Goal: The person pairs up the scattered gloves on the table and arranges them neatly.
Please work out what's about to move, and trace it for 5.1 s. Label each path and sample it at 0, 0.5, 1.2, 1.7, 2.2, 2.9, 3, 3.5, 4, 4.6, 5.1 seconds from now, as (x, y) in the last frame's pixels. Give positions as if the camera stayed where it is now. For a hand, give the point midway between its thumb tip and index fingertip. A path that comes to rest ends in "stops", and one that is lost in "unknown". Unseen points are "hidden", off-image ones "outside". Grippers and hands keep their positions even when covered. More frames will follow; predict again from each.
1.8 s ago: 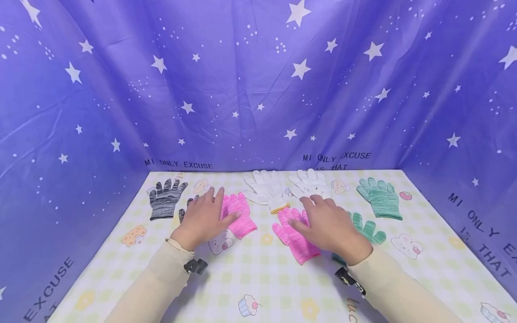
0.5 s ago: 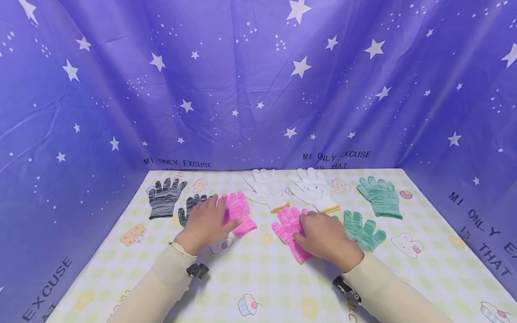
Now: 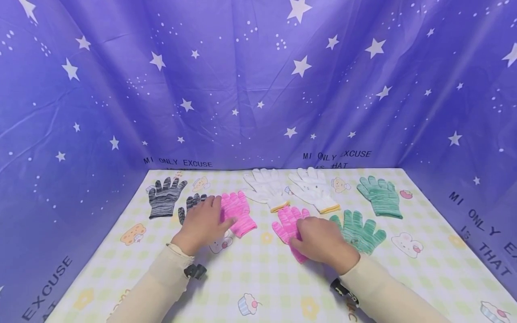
pink knit glove: (291, 231) (291, 230) (291, 229) (290, 231) (286, 236) (280, 243) (279, 244) (276, 249) (273, 254) (270, 261) (269, 263)
left hand: (233, 208) (229, 207) (225, 205) (225, 205) (228, 205) (235, 210) (236, 212) (240, 218) (242, 222) (239, 221) (237, 220)
right hand: (304, 241) (301, 247) (302, 247) (300, 248) (296, 252) (290, 262) (289, 263) (285, 268) (282, 275) (279, 284) (276, 287)

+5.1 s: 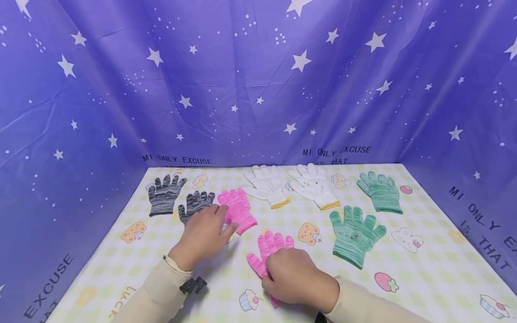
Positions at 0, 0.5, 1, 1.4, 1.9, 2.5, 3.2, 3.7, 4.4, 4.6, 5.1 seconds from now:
pink knit glove: (270, 259) (269, 261) (270, 261) (270, 263) (272, 266) (276, 268) stops
right hand: (277, 283) (277, 285) (275, 282) (273, 278) (275, 272) (291, 253) (296, 248) (297, 247) stops

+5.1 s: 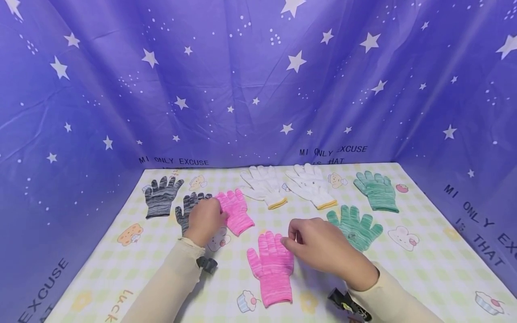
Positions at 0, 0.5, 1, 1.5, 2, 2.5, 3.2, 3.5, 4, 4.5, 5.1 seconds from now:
pink knit glove: (234, 211) (237, 212) (239, 213) (242, 214) (250, 218) (262, 227) (272, 241) (275, 249) (278, 257) (279, 260) (277, 263)
left hand: (230, 217) (233, 215) (235, 212) (238, 213) (244, 218) (256, 228) (267, 240) (272, 245) (276, 251) (276, 255) (272, 258)
right hand: (294, 244) (294, 244) (295, 243) (291, 238) (291, 238) (299, 242) (308, 247) (307, 247) (307, 247) (307, 248) (305, 251)

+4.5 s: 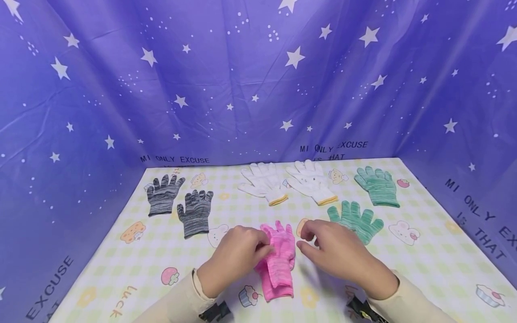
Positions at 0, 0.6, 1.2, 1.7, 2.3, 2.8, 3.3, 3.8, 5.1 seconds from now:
pink knit glove: (279, 255) (278, 258) (277, 258) (277, 258) (266, 258) (238, 260) (226, 259) (226, 259) (230, 256)
left hand: (277, 250) (273, 254) (268, 257) (267, 258) (256, 253) (227, 259) (214, 260) (216, 262) (220, 255)
right hand: (307, 243) (306, 246) (302, 250) (300, 251) (300, 253) (298, 255) (294, 258) (294, 264) (299, 259)

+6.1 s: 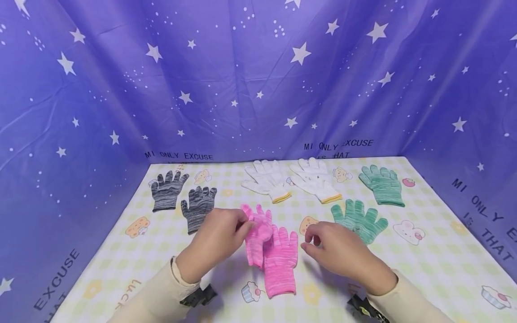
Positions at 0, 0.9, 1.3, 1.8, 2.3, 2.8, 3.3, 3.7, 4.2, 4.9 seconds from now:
pink knit glove: (258, 234) (279, 246) (285, 251) (280, 257) (277, 257) stops
left hand: (255, 231) (281, 242) (284, 246) (272, 252) (269, 254) (264, 256) (267, 260) (264, 243) (258, 247) (277, 238)
right hand: (312, 246) (315, 246) (315, 247) (312, 251) (306, 261) (299, 258) (299, 256) (302, 260) (298, 259) (290, 243)

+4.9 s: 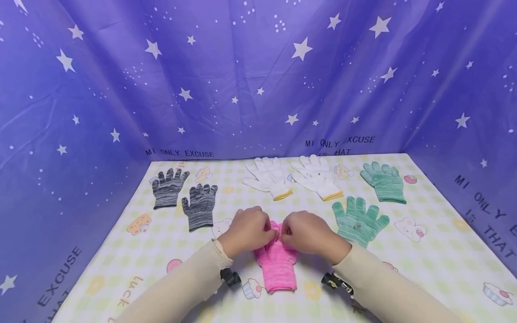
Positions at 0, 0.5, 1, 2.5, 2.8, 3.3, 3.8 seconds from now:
left hand: (278, 235) (268, 233) (263, 233) (273, 259) (273, 258) (274, 259) (277, 255)
right hand: (291, 240) (290, 239) (281, 231) (292, 250) stops

